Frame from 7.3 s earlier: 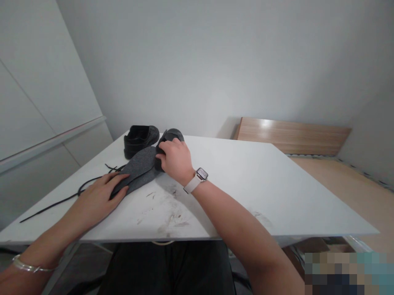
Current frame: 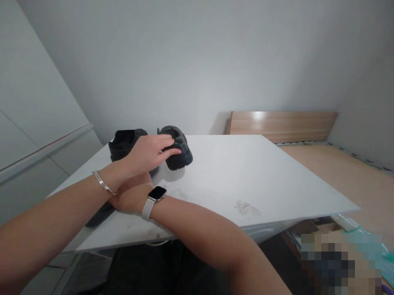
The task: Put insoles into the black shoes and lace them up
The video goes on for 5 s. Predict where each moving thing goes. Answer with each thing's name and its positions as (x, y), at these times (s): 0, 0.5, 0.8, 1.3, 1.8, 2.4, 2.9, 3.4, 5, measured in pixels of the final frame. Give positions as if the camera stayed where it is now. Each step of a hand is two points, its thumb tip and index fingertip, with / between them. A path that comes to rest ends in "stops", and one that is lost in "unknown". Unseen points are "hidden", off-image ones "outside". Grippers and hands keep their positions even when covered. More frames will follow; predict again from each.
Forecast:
black shoe: (176, 148) (177, 147) (177, 148) (169, 135) (180, 163) (191, 178) (199, 189) (195, 189) (195, 189)
gray felt insole: hidden hidden (105, 211) (125, 185) (211, 185) (226, 169) (230, 166) (224, 170) (200, 176)
left hand: (180, 150)/(166, 155) (181, 148)/(168, 154) (179, 149)/(167, 155) (171, 136)/(151, 147) (189, 158)/(174, 167) (222, 201)/(207, 198) (193, 172)/(196, 163) (190, 162)/(187, 165) (186, 154)/(186, 156)

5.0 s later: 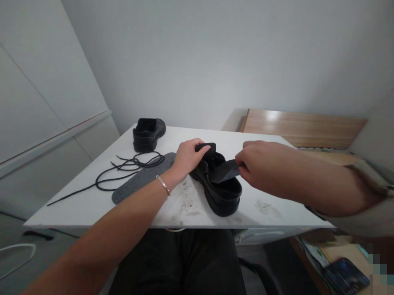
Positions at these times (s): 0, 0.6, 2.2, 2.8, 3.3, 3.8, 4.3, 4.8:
black shoe: (215, 184) (217, 185) (219, 187) (212, 187) (208, 181) (206, 180) (206, 181) (206, 184)
gray felt insole: (225, 170) (228, 178) hidden hidden hidden hidden hidden hidden
black shoelace: (142, 161) (142, 161) (142, 161) (142, 161) (142, 161) (142, 161) (154, 158) (152, 130)
left hand: (209, 147)/(208, 150) (210, 148)/(209, 150) (212, 149)/(211, 150) (210, 147)/(211, 148) (212, 147)/(210, 154) (180, 147)/(185, 150) (156, 163)/(153, 166) (152, 110)/(149, 116)
right hand: (246, 169)/(249, 175) (230, 176)/(235, 179) unknown

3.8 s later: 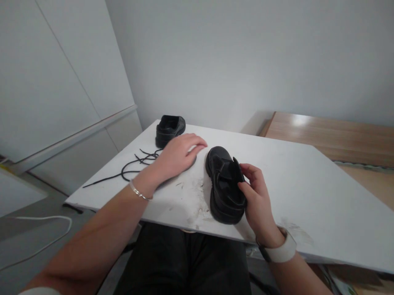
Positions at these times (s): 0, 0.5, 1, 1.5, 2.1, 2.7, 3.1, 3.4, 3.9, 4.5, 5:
black shoelace: (150, 155) (173, 155) (176, 128) (213, 135) (219, 162) (237, 245) (225, 240) (229, 193) (228, 141) (224, 152) (228, 153)
left hand: (203, 148)/(207, 152) (175, 160)/(172, 163) (180, 108)/(177, 115) (215, 73)/(211, 105) (205, 139)/(201, 145) (259, 171)/(251, 170) (247, 160)/(234, 168) (172, 83)/(173, 82) (127, 90)/(125, 103) (202, 137)/(201, 141) (213, 156)/(212, 157)
right hand: (239, 181)/(242, 168) (239, 184)/(240, 170) (245, 171)/(249, 158) (202, 169)/(199, 164) (278, 162)/(268, 166) (235, 173)/(223, 180) (255, 166)/(253, 163) (332, 123)/(331, 127) (344, 141)/(337, 157) (243, 151)/(242, 151) (237, 163)/(237, 164)

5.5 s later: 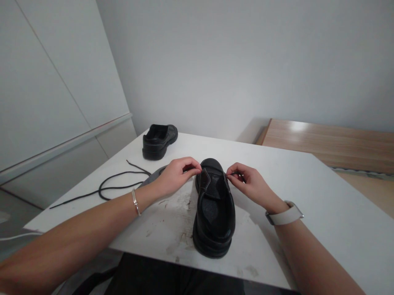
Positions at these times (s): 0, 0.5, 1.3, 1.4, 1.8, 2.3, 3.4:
black shoelace: (214, 168) (213, 168) (213, 168) (213, 168) (212, 168) (212, 169) (189, 181)
right hand: (227, 176)/(227, 178) (227, 175)/(227, 178) (228, 176)/(228, 179) (227, 176)/(229, 179) (227, 176)/(228, 179) (226, 176)/(228, 179) (220, 172)/(215, 176)

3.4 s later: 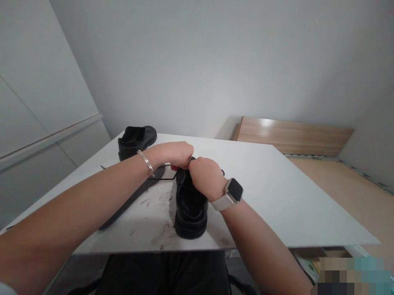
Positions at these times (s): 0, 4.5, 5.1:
black shoe: (191, 203) (191, 192) (191, 192)
black shoelace: (169, 178) hidden (188, 118)
left hand: (183, 167)/(179, 171) (197, 94)/(176, 61) unknown

